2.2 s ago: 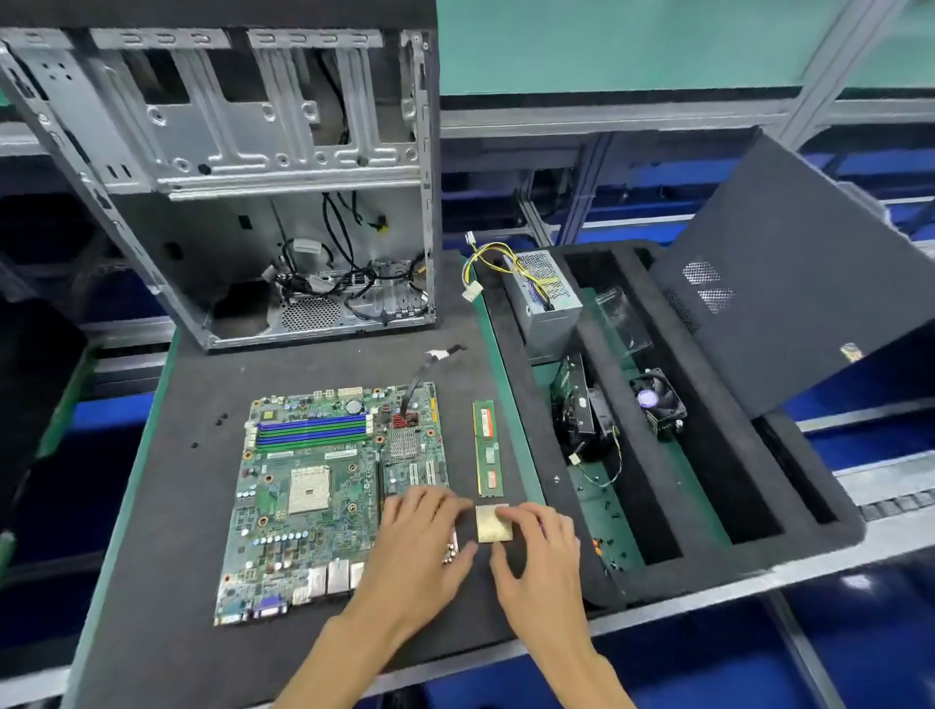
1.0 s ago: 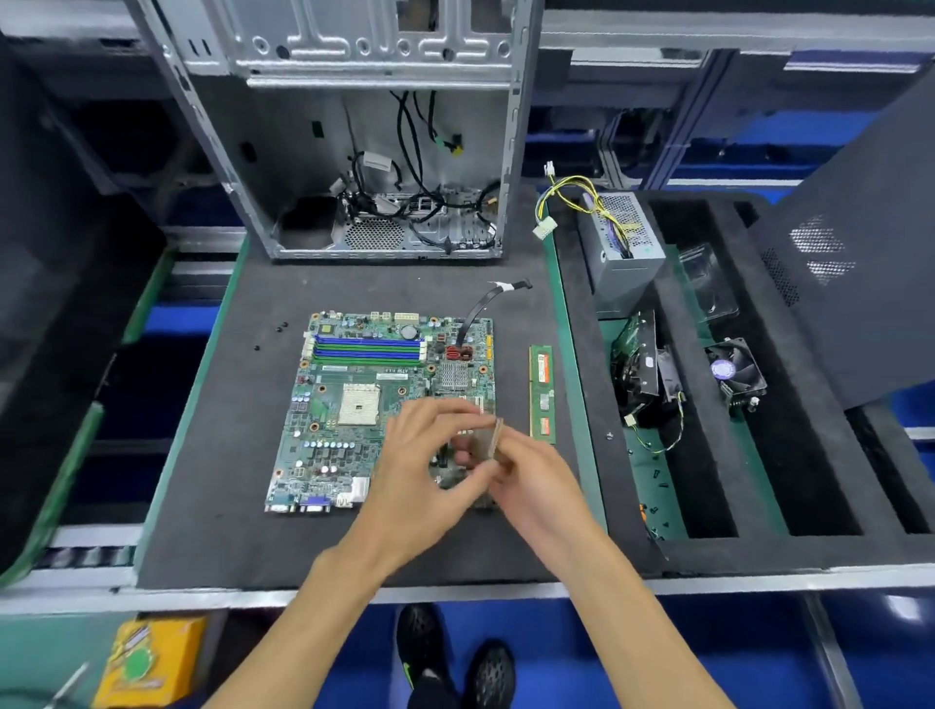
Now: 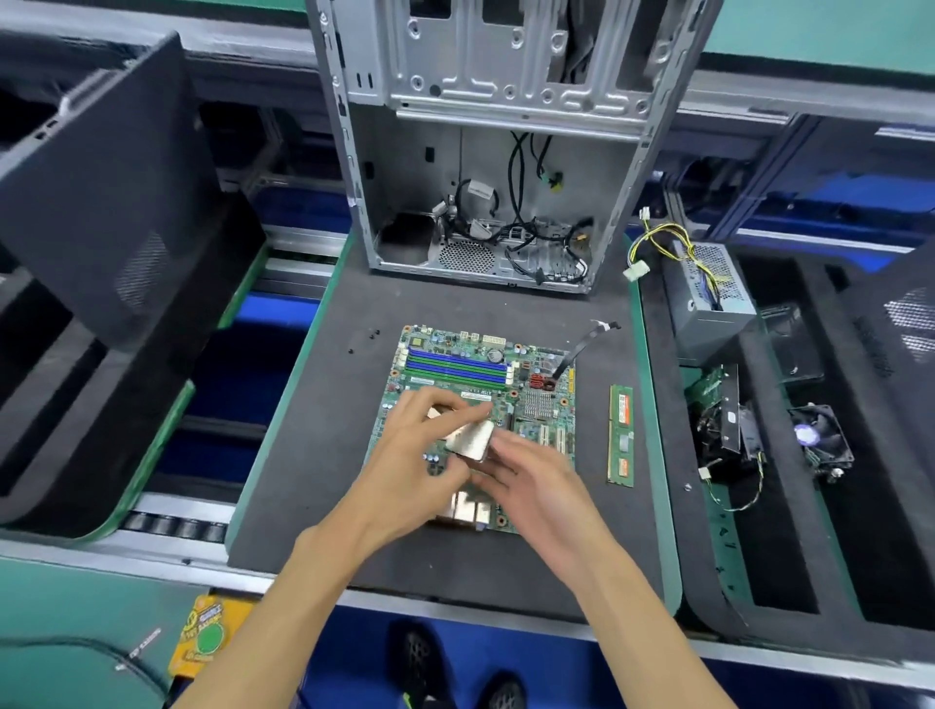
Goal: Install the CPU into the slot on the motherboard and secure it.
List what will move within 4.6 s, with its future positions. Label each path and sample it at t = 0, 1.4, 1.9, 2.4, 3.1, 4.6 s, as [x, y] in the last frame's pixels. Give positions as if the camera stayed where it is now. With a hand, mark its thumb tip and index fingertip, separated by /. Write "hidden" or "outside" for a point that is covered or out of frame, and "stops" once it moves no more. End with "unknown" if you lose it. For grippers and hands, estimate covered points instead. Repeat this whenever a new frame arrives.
square silver CPU chip: [469, 437] [443, 420] stops
left hand: [455, 453]/[490, 398] [439, 435]/[451, 400] stops
right hand: [487, 436]/[464, 430] [458, 401]/[460, 392] stops

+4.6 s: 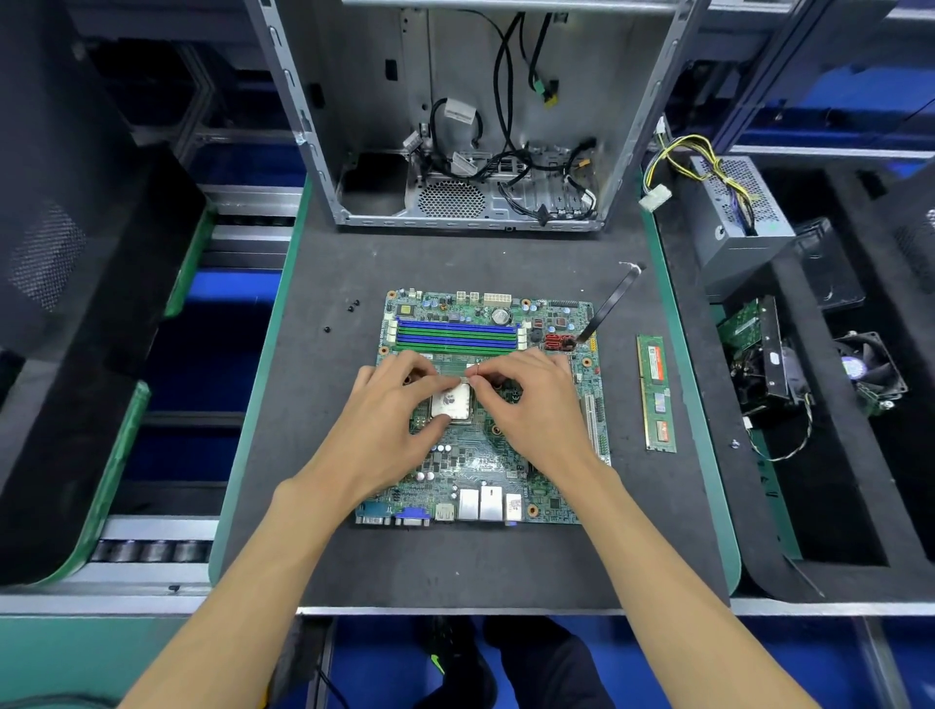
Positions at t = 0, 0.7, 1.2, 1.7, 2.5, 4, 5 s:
left hand: [447, 417]/[457, 377] [443, 389]/[444, 364] [442, 402]/[447, 368] [453, 415]/[457, 374] [445, 412]/[453, 374] [446, 415]/[457, 404] [442, 422]/[457, 406]
right hand: [469, 375]/[468, 370] [457, 386]/[461, 375] [459, 392]/[461, 376] [471, 379]/[470, 375] [470, 377]/[469, 371] [456, 395]/[463, 380] [467, 414]/[474, 426]

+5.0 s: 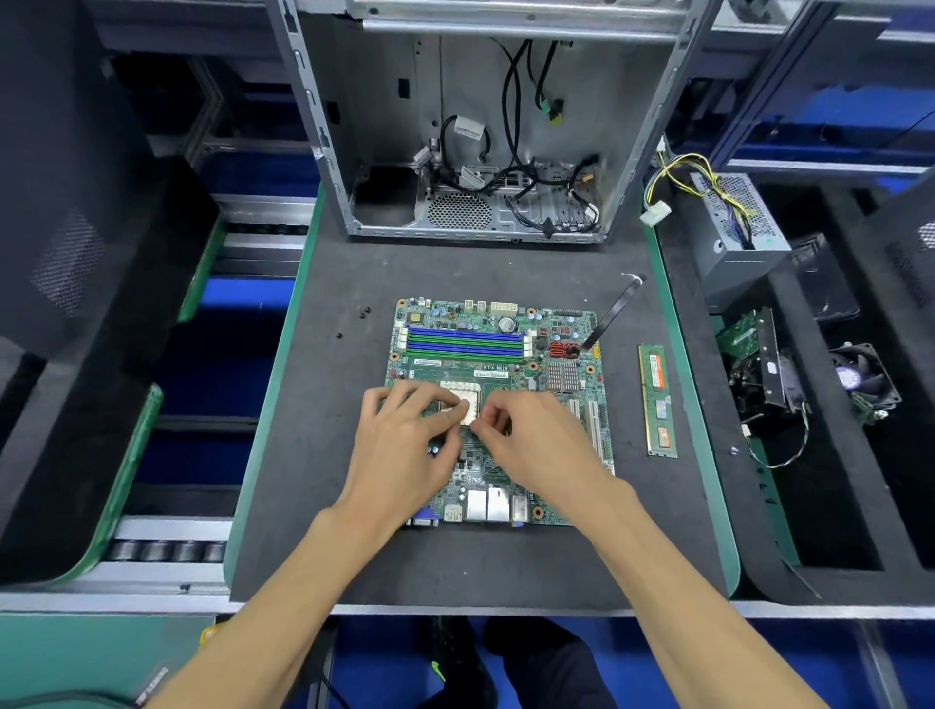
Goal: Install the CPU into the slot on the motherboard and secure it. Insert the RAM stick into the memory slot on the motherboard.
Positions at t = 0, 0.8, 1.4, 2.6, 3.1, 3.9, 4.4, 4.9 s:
green RAM stick: [657, 401] [657, 401] [657, 401] [661, 395] [739, 353] [438, 282] [457, 317] [458, 320]
left hand: [451, 426]/[466, 411] [438, 436]/[464, 410] [446, 405]/[441, 399] [680, 415]/[647, 377] [742, 383]/[740, 373] [398, 285]/[399, 269] [393, 312]/[406, 301] [395, 318]/[408, 315]
right hand: [476, 419]/[482, 431] [464, 429]/[523, 405] [470, 393]/[505, 388] [715, 422]/[706, 422] [742, 385]/[735, 377] [472, 281]/[455, 273] [490, 318]/[477, 308] [493, 319]/[481, 310]

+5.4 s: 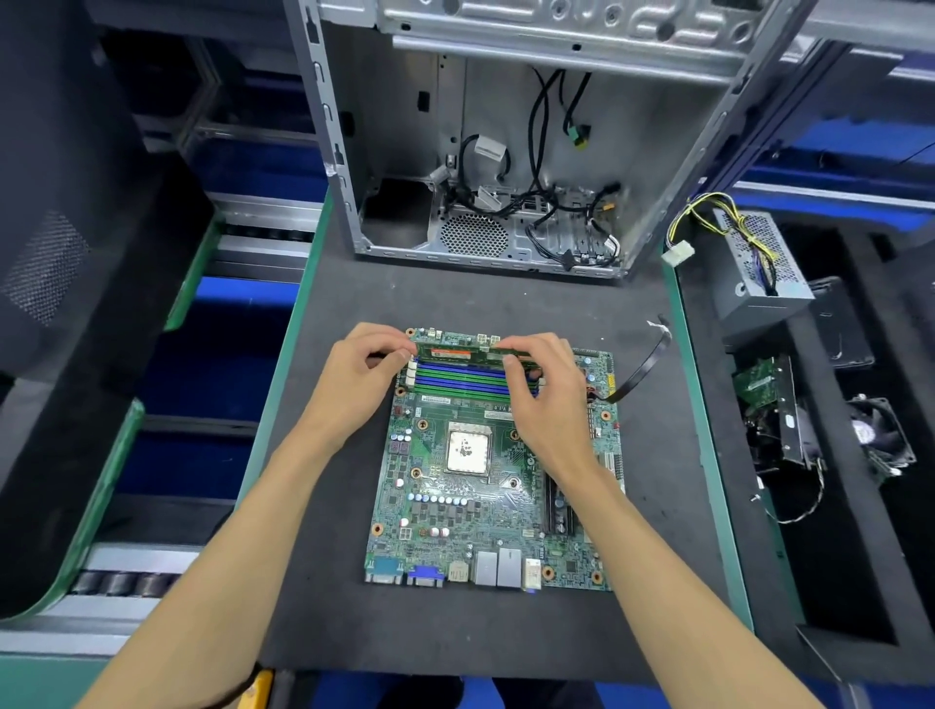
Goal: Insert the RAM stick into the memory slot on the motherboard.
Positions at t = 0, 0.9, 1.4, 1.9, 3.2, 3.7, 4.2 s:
green RAM stick: [472, 355] [471, 358] [501, 363] [503, 369] [433, 361] [437, 355] [495, 362]
left hand: [405, 350]/[421, 349] [435, 341]/[455, 329] [494, 363]/[509, 356] [493, 369]/[503, 357] [428, 349]/[412, 368] [425, 349]/[415, 349] [529, 356]/[530, 367]
right hand: [508, 358]/[497, 347] [508, 361]/[495, 349] [545, 373]/[540, 343] [536, 388]/[536, 369] [435, 337]/[442, 354] [442, 325]/[438, 334] [569, 349]/[569, 356]

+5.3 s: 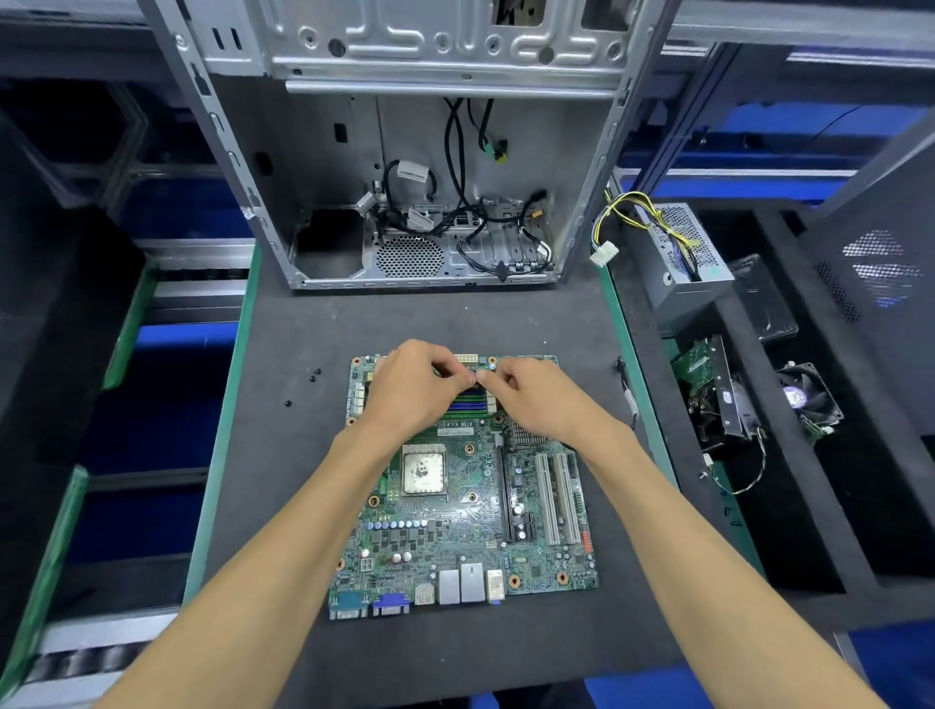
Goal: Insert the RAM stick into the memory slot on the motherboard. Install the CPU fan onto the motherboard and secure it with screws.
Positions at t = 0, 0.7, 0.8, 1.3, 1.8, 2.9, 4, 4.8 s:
green RAM stick: [441, 374] [426, 387] [427, 387] [436, 388] stops
black CPU fan with purple label: [806, 398] [806, 398] [806, 398] [806, 398] [806, 398] [798, 402] [824, 391] outside
left hand: [475, 370]/[473, 383] [380, 399]/[370, 380] [373, 399]/[367, 380] [525, 344]/[542, 333] [706, 367]/[733, 364] [819, 403]/[817, 368] [869, 420]/[869, 354] outside/[909, 242]
right hand: [477, 371]/[506, 400] [466, 421]/[501, 404] [492, 414]/[500, 394] [581, 355]/[577, 362] [819, 400]/[788, 395] [896, 445]/[879, 422] outside outside

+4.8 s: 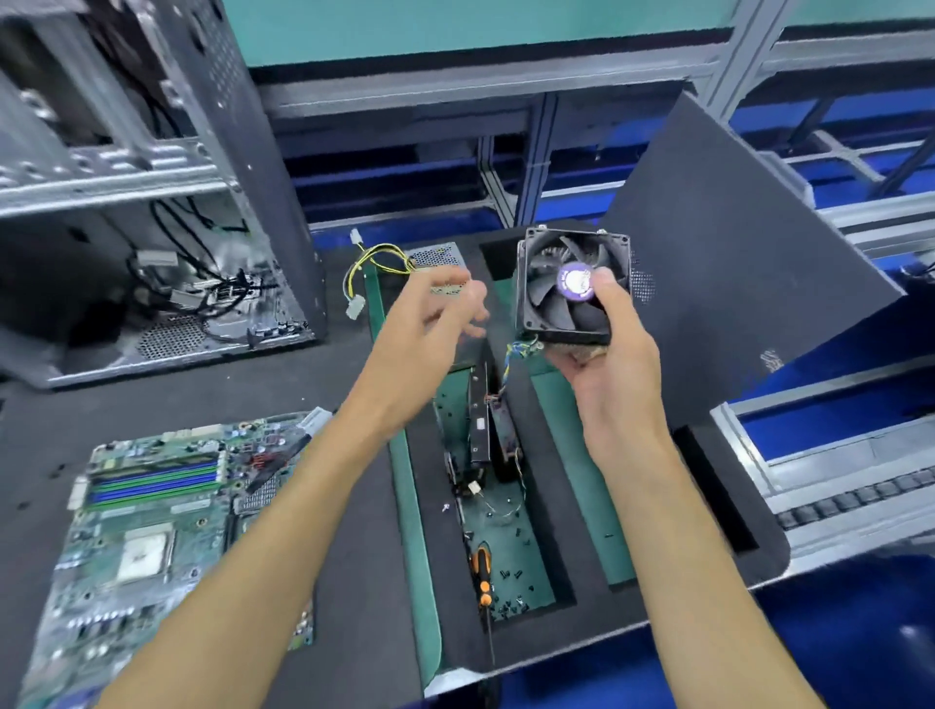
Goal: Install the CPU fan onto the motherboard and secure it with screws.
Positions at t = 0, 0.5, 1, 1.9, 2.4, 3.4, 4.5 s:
black CPU fan with purple label: [574, 285] [308, 315] [46, 426] [68, 495] [165, 513] [159, 513] [166, 523]
left hand: [478, 286]/[477, 278] [189, 396]/[179, 337] outside outside [89, 603]/[94, 489] [91, 606]/[107, 480] [94, 616]/[100, 499]
right hand: [586, 277]/[558, 282] [265, 327]/[277, 322] outside [114, 530]/[129, 516] [180, 528]/[157, 485] [197, 526]/[161, 490] [222, 528]/[187, 501]

